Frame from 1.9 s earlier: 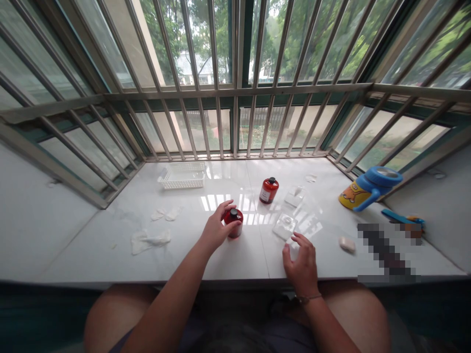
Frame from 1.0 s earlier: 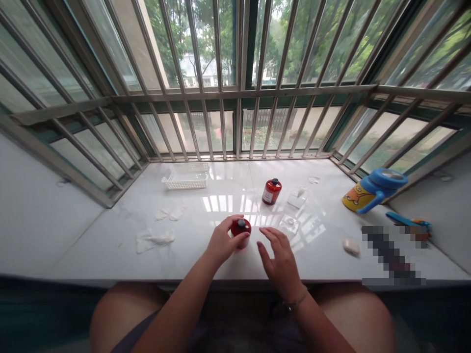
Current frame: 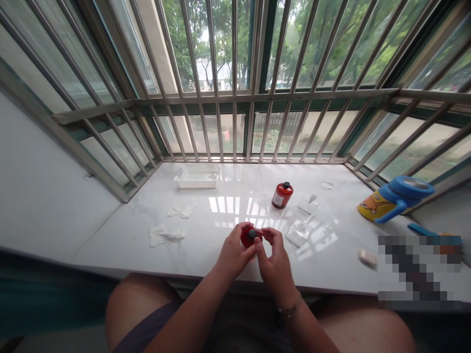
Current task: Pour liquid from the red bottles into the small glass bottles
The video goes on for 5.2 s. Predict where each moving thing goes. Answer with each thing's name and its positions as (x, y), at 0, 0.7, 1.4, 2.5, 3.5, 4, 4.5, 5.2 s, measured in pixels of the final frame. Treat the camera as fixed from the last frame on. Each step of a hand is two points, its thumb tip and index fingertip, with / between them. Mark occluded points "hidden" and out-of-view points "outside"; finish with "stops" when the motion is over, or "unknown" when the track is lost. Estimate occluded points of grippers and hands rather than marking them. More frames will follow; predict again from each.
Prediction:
red bottle with label: (249, 237) (249, 239) (249, 245) (270, 211) stops
small square glass bottle: (297, 234) (297, 234) (297, 234) hidden (247, 252) (245, 252) (245, 256) (245, 256)
white spray pump top: (173, 235) (173, 235) (173, 235) (174, 233) (238, 237) (248, 245) (248, 249) (248, 250)
left hand: (258, 244)/(251, 225) (254, 246)/(251, 226) (241, 256)/(237, 228) (174, 233)/(173, 226) (242, 243)/(240, 237) (250, 258)/(246, 238) (251, 266)/(246, 238) (252, 265)/(246, 239)
right hand: (258, 239)/(263, 230) (254, 236)/(257, 233) (251, 237)/(259, 247) (269, 214)/(278, 199) (240, 259)/(250, 238) (245, 266)/(251, 236) (261, 261)/(263, 236) (261, 261)/(262, 241)

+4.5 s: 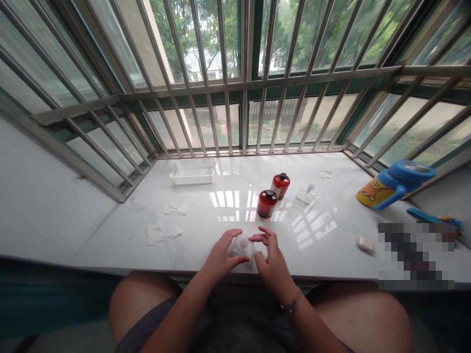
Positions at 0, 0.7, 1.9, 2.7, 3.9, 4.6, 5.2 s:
red bottle with label: (266, 204) (266, 204) (266, 204) (266, 204) (266, 204) (272, 190) (272, 188)
red bottle with label: (280, 186) (280, 186) (280, 186) (271, 188) (216, 210) (208, 211) (211, 211)
small square glass bottle: (241, 250) (241, 250) (307, 220) hidden (314, 223) (314, 223) (308, 205)
black bottle cap: (283, 176) (283, 176) (283, 176) (274, 176) (214, 200) (205, 202) (208, 202)
white spray pump top: (244, 243) (243, 245) (313, 213) hidden hidden hidden hidden
left hand: (248, 259)/(242, 233) (248, 259)/(242, 233) (263, 219)/(254, 202) (254, 214)/(252, 210) (225, 212)/(214, 199) (217, 213)/(205, 200) (216, 207)/(213, 198)
right hand: (257, 254)/(259, 230) (257, 254)/(258, 235) (311, 216)/(322, 208) (266, 184)/(275, 178) (266, 195)/(263, 183) (277, 196)/(270, 175) (307, 208)/(300, 194)

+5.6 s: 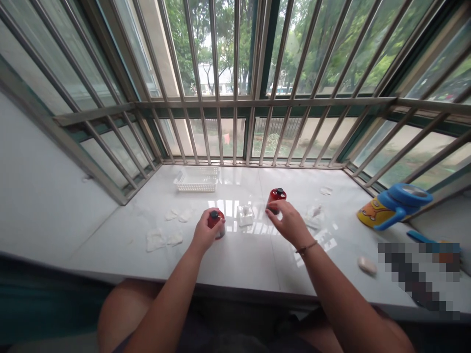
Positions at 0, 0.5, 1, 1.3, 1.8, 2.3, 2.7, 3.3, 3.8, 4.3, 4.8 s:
red bottle with label: (216, 224) (216, 226) (216, 226) (216, 227) (215, 226) (221, 229) (228, 228) stops
small square glass bottle: (245, 218) (245, 229) (269, 258) (268, 259) (268, 258) (268, 258) (268, 258) (268, 258) (268, 258) (268, 261) (267, 262)
black bottle cap: (214, 215) (215, 217) (214, 216) (215, 217) (213, 216) (218, 217) (227, 217) (213, 210) (196, 231) stops
white spray pump top: (246, 211) (247, 226) (272, 254) (271, 255) (271, 254) (271, 254) (271, 254) (271, 254) (270, 255) (269, 256) (268, 259)
left hand: (223, 220)/(219, 212) (224, 223)/(214, 217) (223, 223)/(213, 213) (220, 221)/(217, 211) (220, 218)/(213, 211) (222, 220)/(217, 215) (231, 220)/(224, 217) (216, 214)/(212, 209) (205, 230)/(204, 225) (270, 266)/(274, 252) (272, 266)/(274, 258)
right hand: (269, 211)/(269, 205) (238, 235)/(244, 221) (261, 264)/(270, 249) stops

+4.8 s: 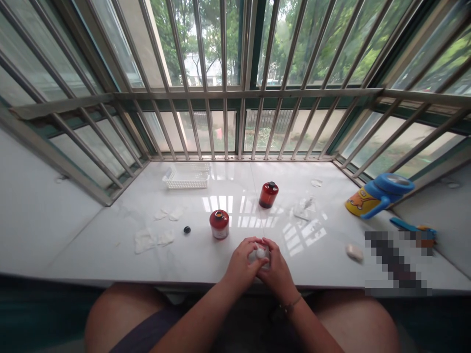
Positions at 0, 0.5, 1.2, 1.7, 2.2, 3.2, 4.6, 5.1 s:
white spray pump top: (261, 253) (261, 252) (261, 251) (260, 250) (261, 250) (261, 246) (161, 240) (160, 241)
left hand: (265, 260)/(266, 252) (268, 262)/(260, 251) (263, 267)/(259, 249) (261, 259)/(258, 251) (259, 258)/(260, 250) (261, 254)/(260, 246) (158, 240)/(157, 235) (205, 232)/(197, 217)

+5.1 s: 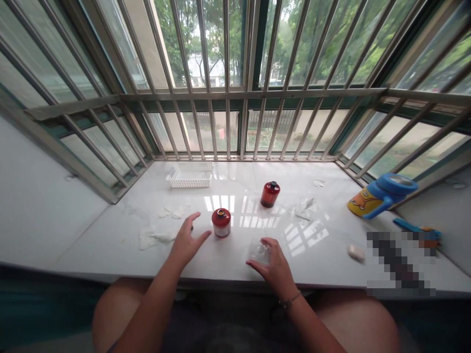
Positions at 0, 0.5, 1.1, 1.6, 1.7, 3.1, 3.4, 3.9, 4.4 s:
red bottle with label: (222, 223) (226, 232) outside (281, 295) (286, 284) (277, 256) (276, 254) stops
small square glass bottle: (259, 253) (260, 255) (259, 254) (259, 254) (259, 254) (244, 262) stops
left hand: (207, 229)/(200, 215) (234, 242)/(228, 221) outside/(280, 350) (256, 265)/(249, 229) (257, 268)/(251, 229) (252, 280)/(243, 248) stops
right hand: (250, 260)/(262, 240) (251, 267)/(266, 239) outside/(219, 329) (274, 321)/(270, 269) (274, 298)/(281, 260) (281, 259)/(276, 243) (283, 256)/(276, 242) (283, 253)/(274, 240) (283, 251)/(273, 240)

